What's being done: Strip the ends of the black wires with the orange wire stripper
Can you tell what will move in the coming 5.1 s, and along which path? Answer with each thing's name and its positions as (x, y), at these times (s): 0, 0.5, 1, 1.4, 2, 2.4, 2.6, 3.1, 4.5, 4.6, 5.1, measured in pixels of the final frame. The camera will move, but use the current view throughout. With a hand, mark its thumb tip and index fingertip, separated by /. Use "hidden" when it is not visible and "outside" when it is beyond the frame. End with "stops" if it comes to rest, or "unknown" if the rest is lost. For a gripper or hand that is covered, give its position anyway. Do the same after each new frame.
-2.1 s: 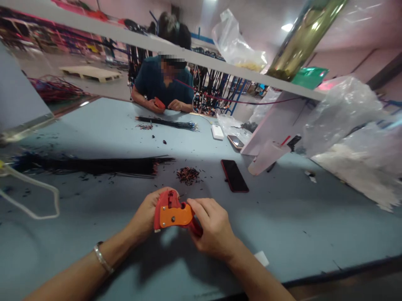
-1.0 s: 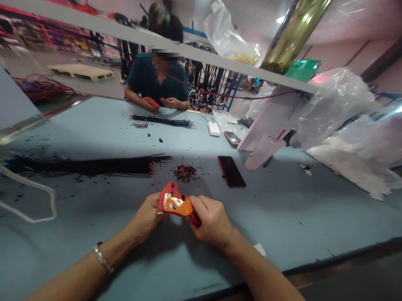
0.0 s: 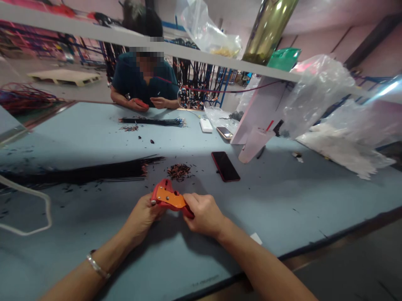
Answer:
orange and red wire stripper: (171, 199) (176, 195) (199, 182) (209, 175) (217, 170) (203, 180) (213, 175) (212, 176) (207, 198) (202, 194) (200, 190)
single thin black wire: hidden (151, 203) (146, 195) (147, 195) (145, 194) (146, 195) (147, 195) (148, 196) (152, 193) (152, 193) (146, 193)
left hand: (173, 202)/(164, 209) (168, 197)/(168, 198) (163, 192)/(163, 194) (161, 192)/(162, 194) (159, 191)/(160, 192) (159, 192)/(162, 193) (160, 192)/(162, 194) (160, 193)/(163, 194) (160, 188)/(162, 189) (159, 188)/(162, 189) (157, 186)/(161, 186)
right hand: (188, 212)/(183, 205) (190, 209)/(185, 198) (204, 188)/(189, 188) (215, 182)/(199, 182) (217, 179)/(210, 178) (210, 178)/(200, 186) (216, 174)/(207, 179) (215, 176)/(207, 182) (213, 195)/(200, 202) (207, 192)/(195, 198) (207, 188)/(195, 193)

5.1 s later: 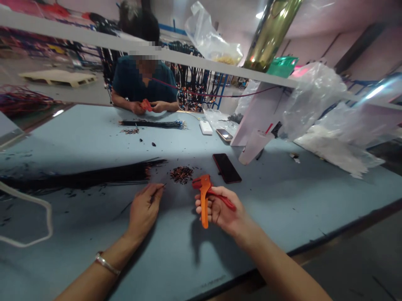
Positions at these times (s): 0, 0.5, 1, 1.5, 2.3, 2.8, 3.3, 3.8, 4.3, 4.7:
orange and red wire stripper: (205, 192) (190, 188) (189, 197) (189, 199) (190, 201) stops
left hand: (163, 188)/(166, 188) (161, 189)/(165, 189) (162, 191)/(167, 190) (163, 193)/(167, 199) stops
right hand: (212, 190)/(200, 194) (197, 201)/(184, 197) (203, 213)/(182, 208) (202, 221)/(183, 213) (202, 228)/(183, 213) (198, 229)/(183, 216) (198, 230)/(184, 219) (195, 229)/(184, 219) (193, 229)/(185, 219) (192, 229)/(186, 220)

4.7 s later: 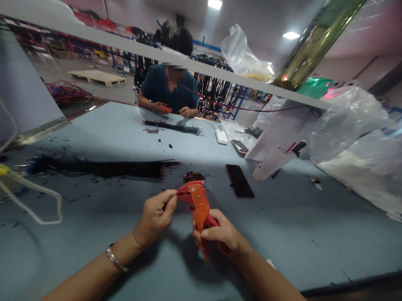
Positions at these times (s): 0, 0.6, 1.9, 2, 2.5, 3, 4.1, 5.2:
orange and red wire stripper: (200, 209) (198, 211) (206, 198) (194, 203) (184, 213) (188, 208) (188, 204) (203, 202)
single thin black wire: (170, 199) (170, 199) (169, 200) (168, 203) (159, 210) (163, 210) (167, 208) (162, 189)
left hand: (176, 197)/(182, 200) (175, 197)/(181, 198) (182, 196)/(181, 201) (183, 198)/(183, 201) (189, 211)/(186, 204) (193, 207)/(188, 214) (190, 207)/(185, 213) (167, 187)/(172, 185)
right hand: (202, 237)/(196, 226) (195, 237)/(195, 231) (202, 222)/(198, 204) (200, 224)/(196, 204) (199, 224)/(194, 204) (201, 223)/(196, 203) (201, 222)/(197, 212) (208, 208)/(197, 207)

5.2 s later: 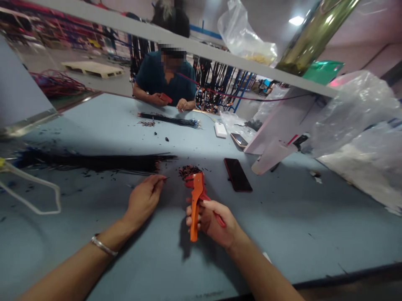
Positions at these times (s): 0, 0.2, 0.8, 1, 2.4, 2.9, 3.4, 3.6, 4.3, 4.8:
single thin black wire: (156, 184) (155, 186) (166, 187) (169, 189) (166, 188) (161, 180) (163, 175) (163, 175) (161, 173) (160, 179)
left hand: (161, 181)/(166, 180) (161, 181)/(166, 180) (168, 188)/(174, 187) (176, 201)/(183, 203) (159, 187)/(163, 190) (165, 179)/(162, 177) (164, 177)/(164, 178) (162, 176)/(163, 175) (162, 180)/(159, 171) (164, 180)/(160, 172)
right hand: (202, 203)/(191, 202) (196, 212)/(188, 214) (196, 208)/(187, 211) (195, 208)/(188, 214) (196, 209)/(188, 211) stops

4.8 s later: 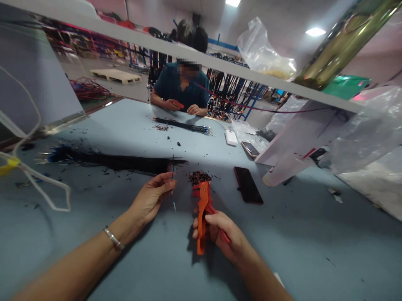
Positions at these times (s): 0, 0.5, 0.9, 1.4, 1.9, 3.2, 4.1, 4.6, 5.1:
left hand: (177, 183)/(173, 175) (177, 183)/(171, 181) (175, 181)/(167, 182) (175, 182)/(171, 175) (174, 178)/(171, 179) (172, 176)/(175, 185) (174, 178)/(173, 177) (178, 182)/(178, 181) (178, 184)/(178, 184)

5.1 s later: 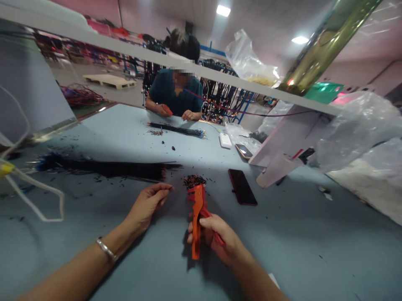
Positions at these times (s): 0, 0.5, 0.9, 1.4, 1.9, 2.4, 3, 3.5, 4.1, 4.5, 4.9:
orange and red wire stripper: (199, 212) (198, 212) (198, 211) (199, 211) (199, 212) (205, 203) (204, 204) (202, 209) (201, 211) (203, 213) (204, 214)
single thin black wire: (168, 189) (167, 187) (169, 185) (170, 186) (168, 187) (169, 185) (171, 192) (169, 193) (171, 194) (172, 197) (172, 199)
left hand: (172, 189)/(173, 189) (171, 186)/(174, 192) (172, 185)/(173, 188) (172, 186)/(175, 187) (173, 186)/(172, 194) (173, 188)/(175, 190) (176, 195)/(178, 193) (176, 194)/(180, 193) (177, 195)/(180, 198) (177, 198)/(181, 202) (177, 199)/(181, 203)
right hand: (201, 219)/(193, 217) (202, 220)/(193, 218) (201, 220)/(193, 218) (201, 220)/(193, 219) (202, 220)/(192, 219) (214, 225)/(196, 209) (213, 236)/(197, 215) (212, 246)/(194, 219) (209, 250)/(192, 221) (209, 248)/(192, 223) (207, 240)/(194, 227)

